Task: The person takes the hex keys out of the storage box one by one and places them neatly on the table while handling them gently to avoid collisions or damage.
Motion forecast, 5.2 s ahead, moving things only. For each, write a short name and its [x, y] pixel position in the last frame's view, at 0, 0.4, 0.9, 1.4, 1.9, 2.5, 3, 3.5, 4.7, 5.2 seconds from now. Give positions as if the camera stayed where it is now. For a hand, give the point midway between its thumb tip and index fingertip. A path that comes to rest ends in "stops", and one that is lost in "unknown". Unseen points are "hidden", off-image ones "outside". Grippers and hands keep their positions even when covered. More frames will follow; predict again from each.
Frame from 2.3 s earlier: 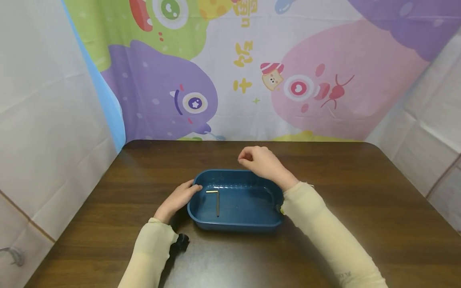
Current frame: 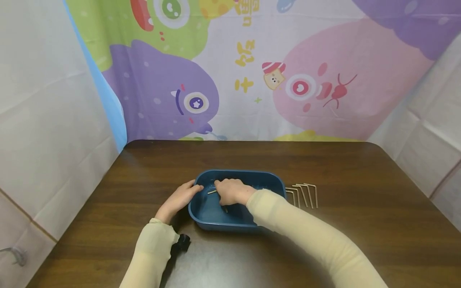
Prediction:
L-shaped metal hex key: [220, 197] [220, 197] [219, 196] [219, 194] [220, 188] [229, 180] [251, 169] [274, 167] [321, 178] [323, 186]
right hand: [215, 191] [215, 191] [217, 192] [222, 192] [225, 188] [235, 182] [255, 174] [274, 172] [314, 183] [317, 191]

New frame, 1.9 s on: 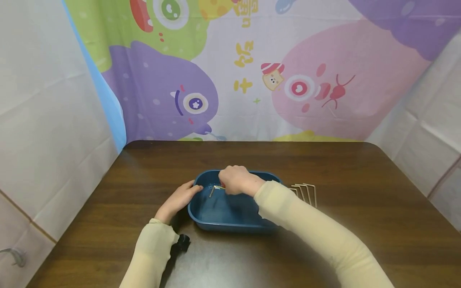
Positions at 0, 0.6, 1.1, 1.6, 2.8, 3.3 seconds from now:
L-shaped metal hex key: [219, 188] [228, 181] [250, 169] [273, 167] [320, 177] [322, 186]
right hand: [224, 188] [234, 182] [254, 174] [273, 172] [313, 182] [316, 191]

